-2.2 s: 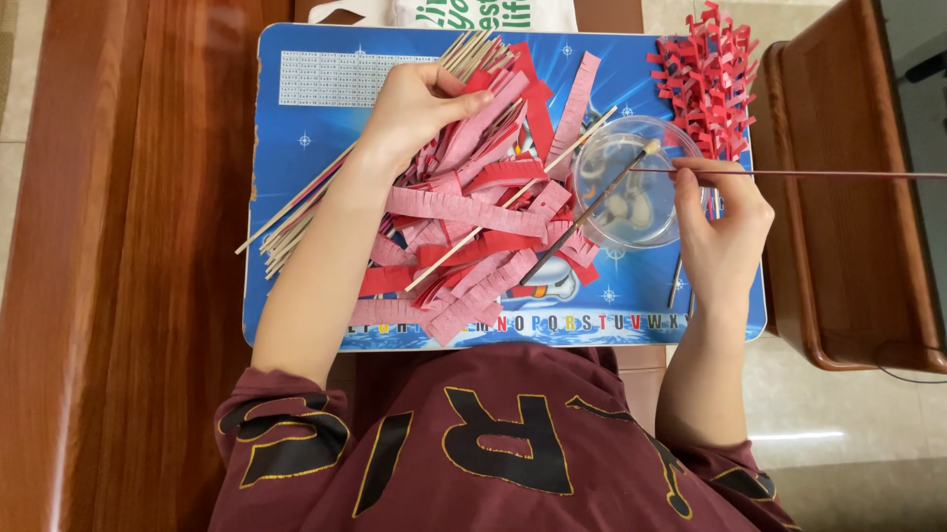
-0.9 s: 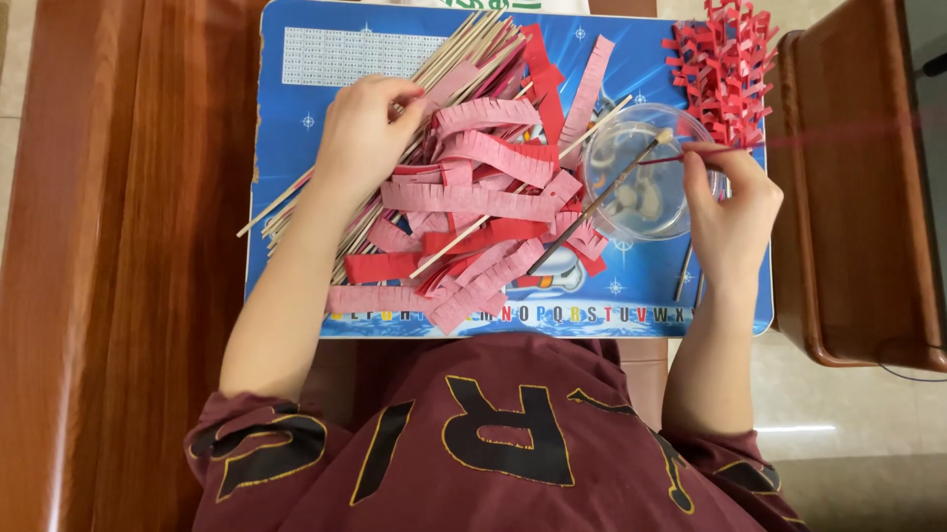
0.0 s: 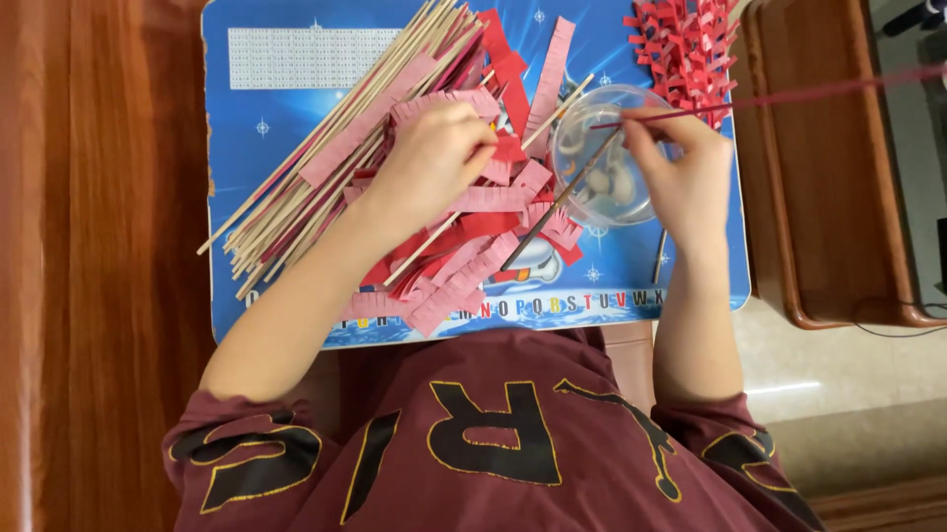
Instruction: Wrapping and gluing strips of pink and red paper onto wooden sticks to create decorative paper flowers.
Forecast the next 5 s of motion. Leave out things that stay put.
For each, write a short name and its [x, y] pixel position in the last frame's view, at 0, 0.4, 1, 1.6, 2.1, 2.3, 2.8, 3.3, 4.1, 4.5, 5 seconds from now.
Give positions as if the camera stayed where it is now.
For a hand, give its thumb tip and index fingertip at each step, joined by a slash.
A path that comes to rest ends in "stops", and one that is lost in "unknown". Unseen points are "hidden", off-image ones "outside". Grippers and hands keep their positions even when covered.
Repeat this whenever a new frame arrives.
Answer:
thin magenta-dyed wooden stick: [777, 98] [769, 102] [774, 105] [789, 99] [698, 212] [664, 239] [716, 216] [625, 216] [571, 240] [640, 153] [657, 102]
fringed red and pink paper strip: [500, 145] [497, 144] [496, 149] [493, 144] [459, 46] [498, 44] [501, 28] [459, 39] [432, 80] [533, 79] [561, 91]
left hand: [488, 150]/[484, 143] [494, 129]/[487, 116] [447, 194]/[472, 183] [470, 132]/[479, 116] [453, 22]/[452, 11] [484, 23]/[488, 8] outside outside outside [530, 11]/outside [606, 104]/[618, 49]
right hand: [627, 126]/[627, 113] [610, 137]/[603, 126] [638, 135]/[627, 127] [626, 155]/[615, 149] [657, 166]/[650, 124] [698, 156]/[702, 92] [724, 165]/[754, 99] [630, 129]/[623, 77] [537, 92]/[533, 40] [664, 12]/outside [699, 4]/outside

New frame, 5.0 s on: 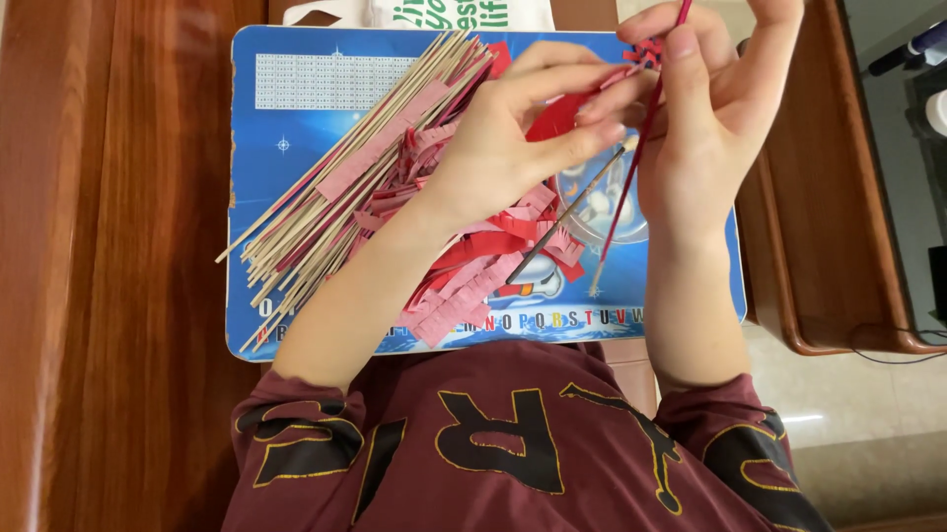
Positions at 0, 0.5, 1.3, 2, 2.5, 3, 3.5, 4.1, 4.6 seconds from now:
thin magenta-dyed wooden stick: [648, 126] [716, 139] [607, 184] [595, 185] [611, 189] [612, 189] [615, 186] [609, 194] [615, 203]
fringed red and pink paper strip: [562, 115] [536, 139] [549, 148] [539, 176] [558, 179] [565, 172] [567, 165] [559, 164] [560, 179]
left hand: [603, 126]/[612, 79] [590, 110]/[605, 85] [569, 82]/[587, 74] [581, 94]/[584, 88] [579, 104]/[597, 80] [577, 101]/[597, 85] [573, 88]/[585, 83] stops
right hand: [682, 42]/outside [736, 89]/[793, 32] [608, 175]/[612, 141] [597, 186]/[601, 151] [614, 191]/[601, 168] [613, 187]/[612, 163] [617, 174]/[600, 167] [617, 180]/[592, 180] [629, 187]/[597, 196]

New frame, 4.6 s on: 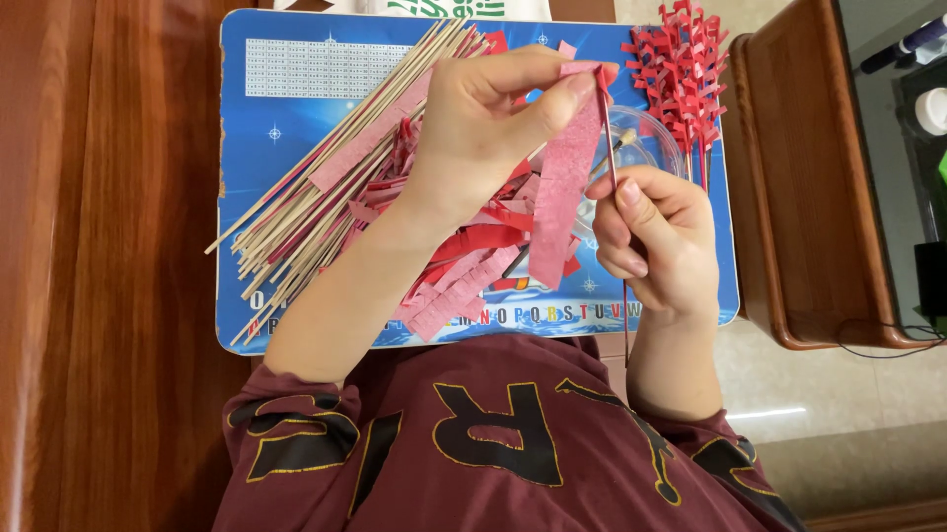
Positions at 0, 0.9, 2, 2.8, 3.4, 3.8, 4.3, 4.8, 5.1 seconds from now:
thin magenta-dyed wooden stick: [617, 199] [616, 200] [616, 186] [614, 174] [623, 157] [621, 150] [618, 149] [614, 150] [611, 153]
fringed red and pink paper strip: [564, 174] [553, 175] [559, 165] [565, 166] [582, 167] [584, 167] [590, 163] [579, 159] [572, 152]
left hand: [579, 89]/[596, 80] [587, 99]/[606, 75] [575, 89]/[597, 66] [590, 99]/[601, 76] [607, 117]/[598, 34] [606, 120]/[607, 34] [601, 129]/[597, 54] [601, 120]/[608, 47] [597, 120]/[597, 41]
right hand: [631, 184]/[599, 193] [633, 187]/[603, 197] [621, 179]/[606, 173] [611, 180]/[613, 174] [611, 167]/[630, 160] [614, 162]/[621, 151] [609, 166]/[624, 156] [614, 163]/[619, 149] [605, 163]/[611, 158]

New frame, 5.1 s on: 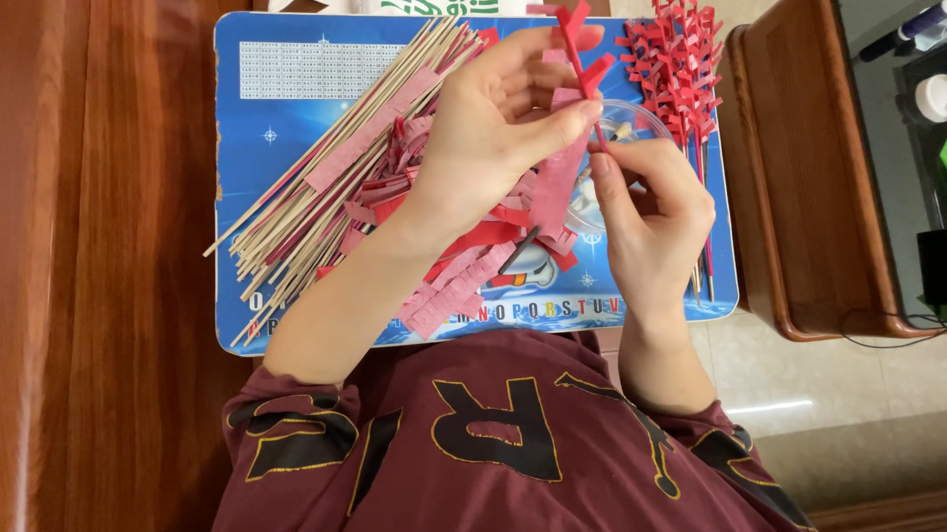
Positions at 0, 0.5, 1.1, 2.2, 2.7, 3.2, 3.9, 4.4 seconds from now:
thin magenta-dyed wooden stick: [604, 148] [608, 145] [607, 145] [593, 153] [576, 166] [538, 203] stops
fringed red and pink paper strip: [564, 148] [574, 140] [615, 95] [590, 74] [574, 98] [536, 138] [522, 141] [523, 142]
left hand: [588, 115]/[586, 35] [588, 116]/[572, 48] [604, 115]/[608, 101] [569, 79]/[577, 68] [564, 98]/[565, 100] [527, 150]/[530, 142] [516, 152]/[520, 144] [521, 161]/[531, 154]
right hand: [598, 158]/[604, 153] [608, 155]/[616, 153] [602, 148]/[617, 148] [590, 177]/[598, 168] [584, 187]/[584, 181] [537, 228]/[546, 221] [540, 225]/[521, 238] [532, 222]/[537, 217]

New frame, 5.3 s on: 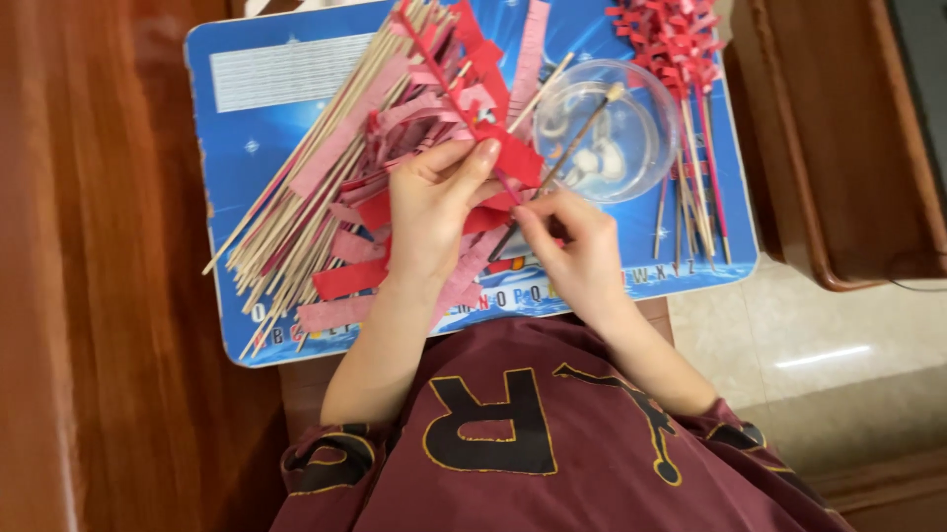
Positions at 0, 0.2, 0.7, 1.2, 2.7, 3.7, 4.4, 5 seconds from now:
thin magenta-dyed wooden stick: [513, 192] [514, 195] [507, 190] [508, 186] [429, 129] [511, 159] [484, 140] [479, 134]
fringed red and pink paper strip: [476, 121] [473, 125] [463, 118] [457, 114] [290, 104] [409, 138] [371, 135] [370, 130]
left hand: [487, 150]/[500, 145] [488, 150]/[498, 145] [481, 148]/[493, 140] [483, 152]/[493, 138] [387, 129]/[383, 114] [492, 161]/[490, 141] [458, 146]/[456, 131] [459, 142]/[454, 123]
right hand: [520, 213]/[527, 215] [517, 214]/[529, 212] [527, 214]/[515, 218] [523, 212]/[523, 207] [639, 142]/[632, 115] [570, 187]/[539, 167] [625, 212]/[595, 188] [653, 233]/[627, 212]

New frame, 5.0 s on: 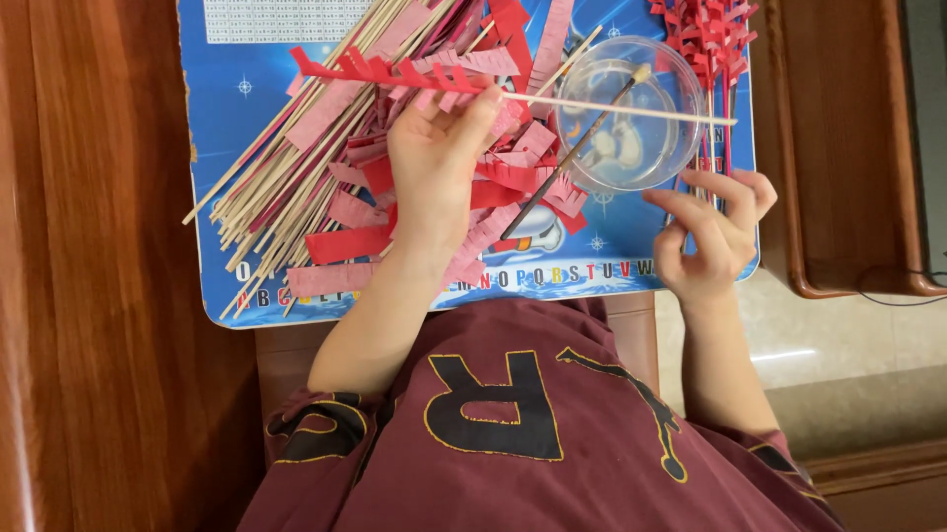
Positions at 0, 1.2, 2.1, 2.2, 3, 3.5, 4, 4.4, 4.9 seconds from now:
thin magenta-dyed wooden stick: [515, 96] [542, 131] [574, 124] [574, 127] [571, 138] [570, 138] [572, 137] [570, 141] [707, 131]
fringed red and pink paper strip: [397, 77] [437, 74] [476, 75] [476, 82] [476, 96] [476, 96] [475, 92] [480, 103] [658, 85]
left hand: [492, 103]/[488, 81] [529, 131]/[532, 105] [520, 116]/[525, 105] [517, 111]/[524, 107] [519, 125]/[532, 112] [517, 119]/[530, 112] [519, 122]/[531, 107] [521, 125]/[537, 119] [510, 118]/[511, 68]
right hand: [675, 222]/[653, 198] [606, 173]/[620, 163] [602, 140]/[607, 127] [599, 142]/[604, 129] [593, 151]/[610, 136] [589, 149]/[605, 137] [594, 145]/[610, 134] [596, 152]/[620, 128] [721, 138]/[724, 137]

